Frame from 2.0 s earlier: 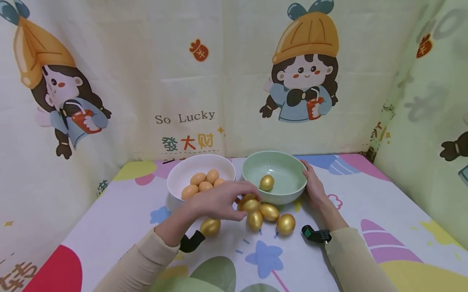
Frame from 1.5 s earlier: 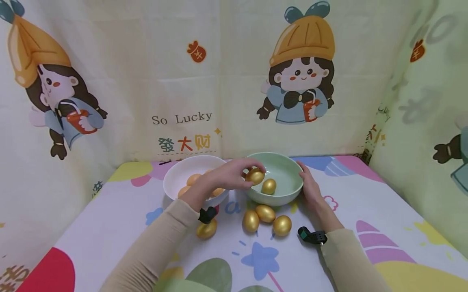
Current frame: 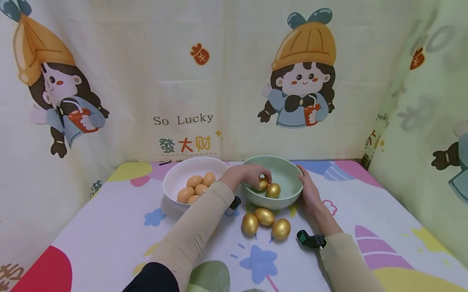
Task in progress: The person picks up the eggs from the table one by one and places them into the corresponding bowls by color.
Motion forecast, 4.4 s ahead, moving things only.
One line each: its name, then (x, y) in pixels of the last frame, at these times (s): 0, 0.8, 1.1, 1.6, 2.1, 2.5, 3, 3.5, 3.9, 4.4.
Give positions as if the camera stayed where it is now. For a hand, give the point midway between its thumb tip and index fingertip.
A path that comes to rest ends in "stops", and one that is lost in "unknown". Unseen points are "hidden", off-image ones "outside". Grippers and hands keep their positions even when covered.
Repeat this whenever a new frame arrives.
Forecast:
golden egg: (250, 225) (250, 225) (250, 225) (250, 225) (250, 225) (250, 225) (250, 223) (249, 223) (247, 220) (249, 193)
left hand: (263, 187) (264, 181) (260, 182) (249, 199) (242, 210) (249, 219) (254, 228) (253, 228) (253, 227) (253, 198)

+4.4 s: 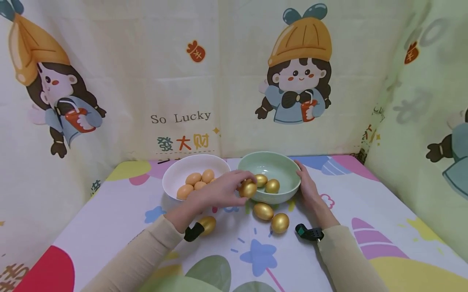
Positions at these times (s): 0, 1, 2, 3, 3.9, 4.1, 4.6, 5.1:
golden egg: (248, 189) (257, 172) (260, 175) (260, 176) (255, 175) stops
left hand: (251, 193) (260, 176) (261, 184) (262, 184) (250, 191) (243, 201) (219, 219) (211, 232)

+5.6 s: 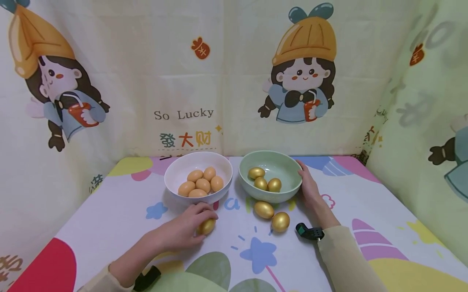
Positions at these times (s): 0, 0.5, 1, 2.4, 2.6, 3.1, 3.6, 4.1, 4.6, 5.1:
golden egg: (206, 226) (210, 228) (223, 215) (259, 175) (259, 171) (258, 173) (258, 179) stops
left hand: (209, 232) (211, 232) (226, 220) (264, 177) (263, 175) (258, 174) (259, 180) (261, 182) stops

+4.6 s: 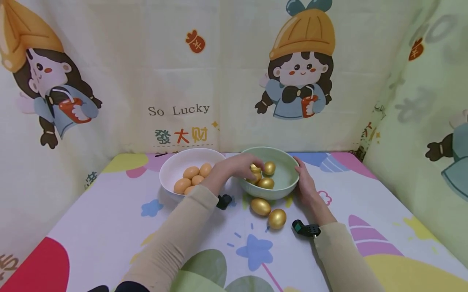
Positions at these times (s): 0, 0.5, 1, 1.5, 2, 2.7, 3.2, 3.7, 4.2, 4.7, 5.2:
golden egg: (260, 207) (260, 207) (260, 207) (261, 207) (259, 212) (256, 218) (250, 215) (245, 197) (246, 170) (254, 166) (253, 169)
left hand: (259, 176) (259, 179) (260, 201) (264, 215) (261, 219) (260, 224) (254, 222) (247, 203) (249, 175) (255, 169) (254, 170)

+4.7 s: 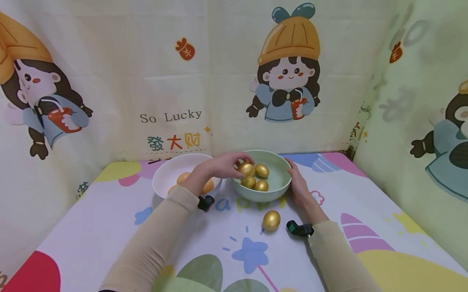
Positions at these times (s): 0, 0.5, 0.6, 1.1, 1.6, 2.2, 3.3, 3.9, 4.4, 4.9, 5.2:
golden egg: (246, 170) (247, 172) (247, 172) (248, 177) (249, 180) (249, 179) hidden (245, 179) stops
left hand: (248, 172) (248, 173) (248, 173) (248, 178) (249, 181) (249, 180) (263, 185) (272, 216) (276, 227) stops

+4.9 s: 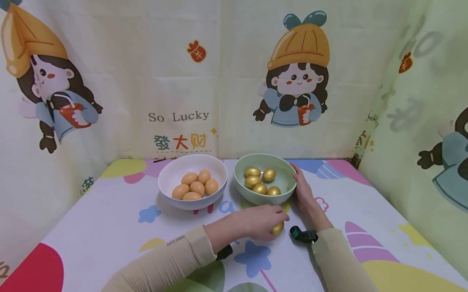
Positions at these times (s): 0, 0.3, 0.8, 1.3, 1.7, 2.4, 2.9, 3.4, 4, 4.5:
golden egg: (276, 227) (275, 227) (273, 229) (273, 215) (269, 189) (266, 176) (267, 175) (263, 180) stops
left hand: (282, 230) (280, 230) (277, 233) (277, 219) (272, 193) (267, 180) (267, 178) (262, 182) (259, 181) (253, 174)

